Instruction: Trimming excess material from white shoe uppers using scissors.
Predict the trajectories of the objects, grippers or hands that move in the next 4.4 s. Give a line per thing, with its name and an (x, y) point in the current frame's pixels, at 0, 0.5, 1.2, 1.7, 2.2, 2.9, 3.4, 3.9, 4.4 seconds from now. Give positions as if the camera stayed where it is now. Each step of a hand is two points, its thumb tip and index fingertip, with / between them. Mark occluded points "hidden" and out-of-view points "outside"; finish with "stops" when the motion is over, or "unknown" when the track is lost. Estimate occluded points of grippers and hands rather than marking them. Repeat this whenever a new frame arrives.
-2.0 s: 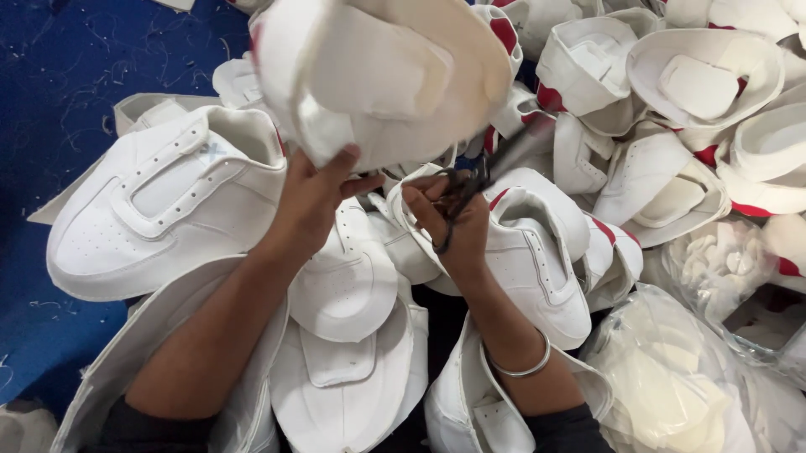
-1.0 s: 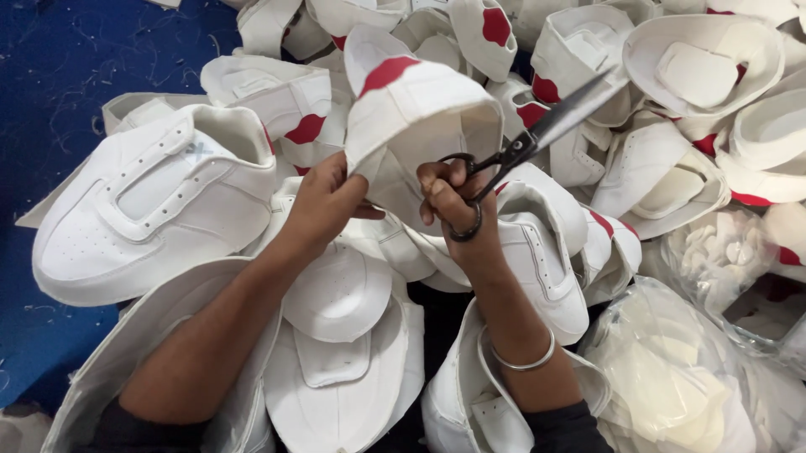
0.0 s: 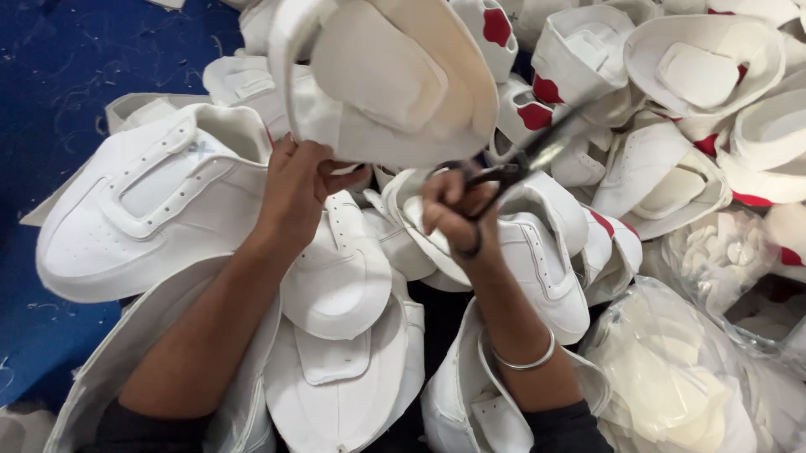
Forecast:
black-handled scissors: (516, 169) (556, 148) (587, 184) (585, 189) (598, 193) (563, 148) (475, 140) (663, 179) (429, 126)
white shoe upper with red heel: (384, 78) (399, 94) (450, 81) (422, 97) (431, 88) (424, 163) (386, 185) (805, 22) (603, 185)
left hand: (324, 145)/(344, 137) (328, 154)/(349, 129) (350, 159)/(343, 136) (356, 175)/(355, 189) (369, 178)/(372, 136) (317, 120)/(339, 107) (301, 119)/(324, 130) (374, 168)/(371, 148) (361, 161)/(356, 142)
right hand: (413, 217)/(446, 200) (469, 146)/(513, 148) (498, 160)/(509, 151) (492, 160)/(503, 164) (500, 151)/(512, 131) (506, 150)/(468, 131) (456, 153)/(421, 149) (663, 146)/(654, 124) (411, 168)/(440, 177)

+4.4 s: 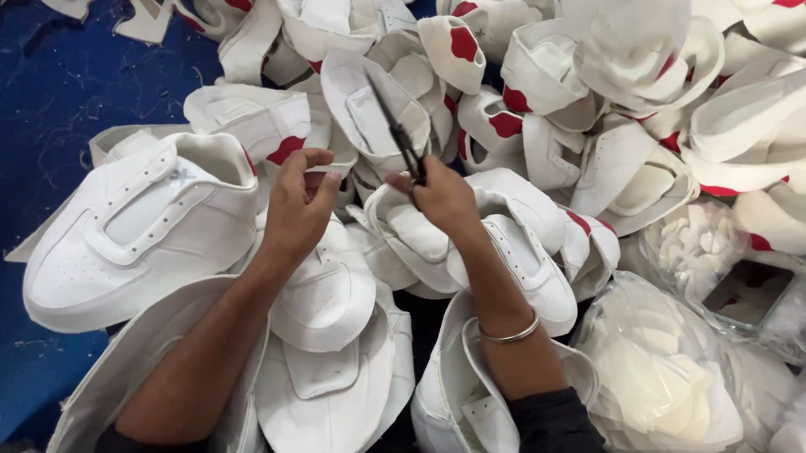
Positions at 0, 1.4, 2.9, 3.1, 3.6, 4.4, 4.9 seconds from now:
black-handled scissors: (401, 136) (501, 154) (510, 119) (521, 145) (450, 151) (399, 155) (388, 169)
white shoe upper with red heel: (374, 108) (381, 107) (375, 52) (400, 114) (339, 91) (309, 89) (316, 94)
white shoe upper with padded tongue: (413, 235) (426, 218) (407, 249) stops
left hand: (335, 174)/(330, 157) (352, 147)/(362, 133) (354, 78)/(357, 41) (367, 164)/(365, 125) (326, 132)/(318, 95) (307, 120)/(282, 80) (314, 127)/(288, 89)
right hand: (387, 177)/(416, 183) (458, 166)/(454, 171) (459, 162)/(439, 156) (434, 185)/(439, 147) (427, 173)/(430, 181) (403, 190)/(441, 196) (389, 205)/(433, 204)

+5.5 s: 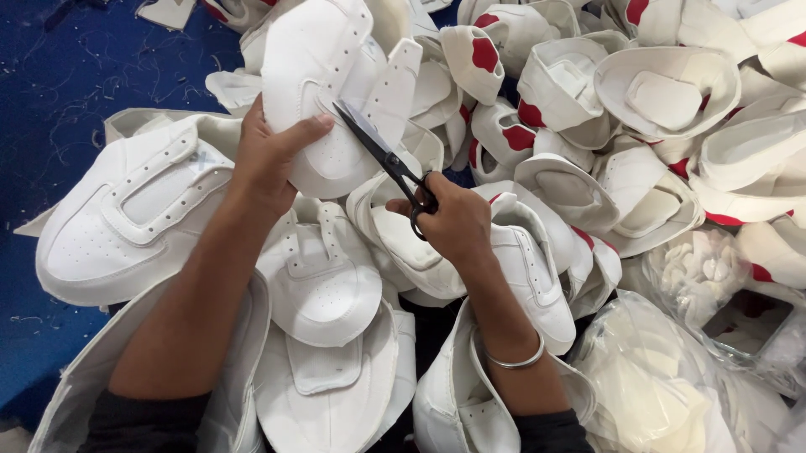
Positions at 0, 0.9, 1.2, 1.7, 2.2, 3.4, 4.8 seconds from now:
black-handled scissors: (393, 165) (479, 146) (532, 157) (505, 139) (391, 157) (388, 159) (414, 144)
white shoe upper with red heel: (338, 93) (410, 108) (449, 116) (413, 117) (354, 92) (350, 96) (329, 85)
left hand: (327, 122)/(309, 82) (397, 197)/(400, 152) (407, 201)/(407, 193) (374, 153)/(378, 139) (322, 121)/(322, 117) (308, 118)/(311, 111) (294, 102)/(297, 85)
right hand: (394, 204)/(433, 206) (453, 191)/(430, 173) (464, 184)/(463, 182) (427, 197)/(434, 158) (398, 195)/(426, 190) (415, 191)/(432, 188) (408, 192)/(435, 199)

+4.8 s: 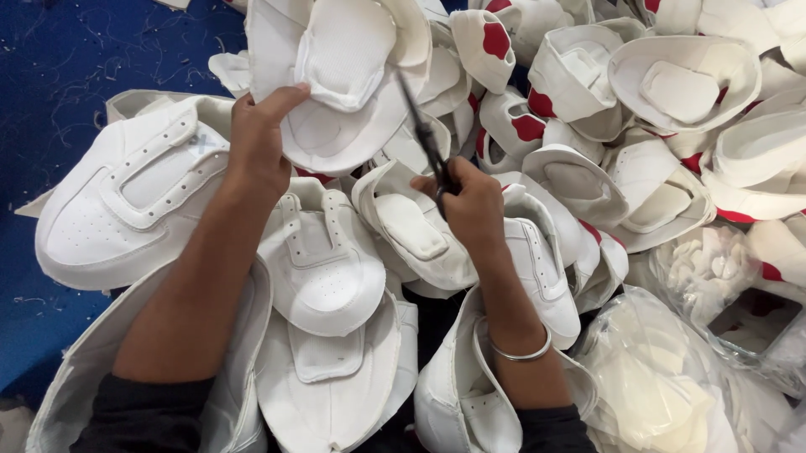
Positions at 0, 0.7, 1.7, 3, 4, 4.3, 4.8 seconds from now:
black-handled scissors: (424, 133) (537, 137) (631, 187) (606, 135) (604, 139) (617, 222) (505, 117)
white shoe upper with red heel: (340, 69) (404, 158) (734, 67) (683, 87) stops
white shoe upper with red heel: (230, 72) (230, 72) (230, 72) (401, 71) (372, 134) (380, 37) (355, 70)
white shoe upper with cream lining: hidden hidden hidden (518, 102) (505, 160) (536, 125) (442, 146)
left hand: (303, 87)/(305, 70) (351, 117)/(339, 66) (305, 97)/(307, 88) outside/(375, 1) (387, 115)/(373, 79) (399, 142)/(365, 119) (376, 129)/(349, 101)
right hand: (417, 183)/(444, 191) (483, 165)/(459, 132) (643, 156)/(619, 149) (548, 153)/(526, 166) (511, 155)/(509, 136) (546, 155)/(576, 169) (538, 157)/(490, 180)

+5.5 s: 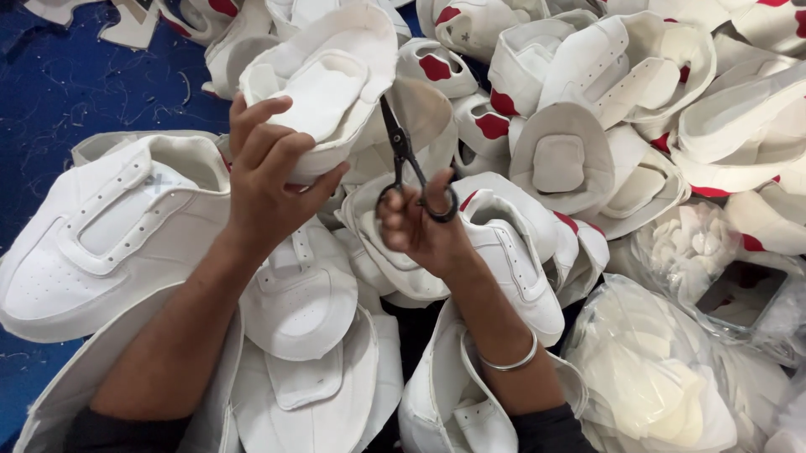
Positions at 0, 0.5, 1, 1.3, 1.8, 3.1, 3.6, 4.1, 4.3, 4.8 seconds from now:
black-handled scissors: (399, 141) (371, 170) (425, 138) (411, 140) (387, 159) (417, 229) (422, 219) (416, 195) (429, 143) (473, 151)
white shoe upper with red heel: (317, 91) (306, 96) (291, 80) (264, 80) (245, 80) (333, 127) (317, 129) (313, 126) (280, 120) (291, 157)
left hand: (341, 165)/(308, 149) (322, 148)/(268, 120) (257, 134)/(218, 113) (197, 116)/(191, 59) (135, 111)/(169, 41) (180, 118)/(232, 147) (179, 123)/(240, 119) (270, 232)/(187, 107) (206, 208)/(164, 84) (104, 118)/(206, 44)
right hand: (461, 176)/(394, 213) (435, 195)/(371, 245) (432, 180)/(402, 196) (440, 183)/(389, 203) (454, 213)/(382, 237) (464, 195)/(416, 233) (445, 214)/(416, 239) (463, 212)/(396, 237) (464, 193)/(424, 232) (430, 206)/(395, 165)

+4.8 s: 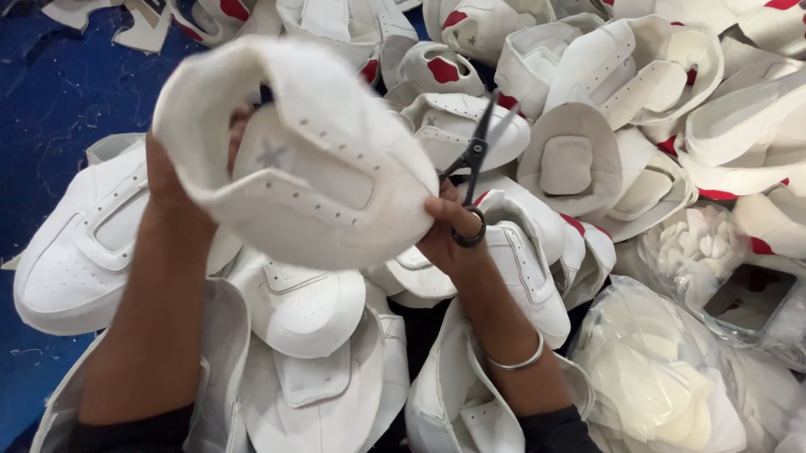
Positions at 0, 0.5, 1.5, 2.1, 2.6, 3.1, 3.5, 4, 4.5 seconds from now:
black-handled scissors: (476, 151) (454, 155) (395, 183) (395, 185) (391, 184) (388, 188) (388, 188) (396, 183) (462, 246)
white shoe upper with red heel: (296, 154) (332, 119) (290, 108) (297, 114) (290, 105) (308, 105) (309, 108) (310, 108) (434, 156)
left hand: (114, 112)/(214, 41) (326, 160)/(333, 123) (270, 120)/(278, 95) (278, 122)/(283, 104) (275, 117)/(282, 97) (297, 128)/(305, 113) (325, 158)/(314, 115) (324, 160)/(311, 114) (397, 264)/(415, 198)
right hand: (432, 204)/(399, 164) (402, 202)/(391, 177) (397, 219)/(441, 215) (396, 218)/(438, 215) (383, 233)/(434, 217) (386, 223)/(435, 217) (383, 228)/(430, 218) (393, 218)/(433, 223) (430, 237)/(431, 207)

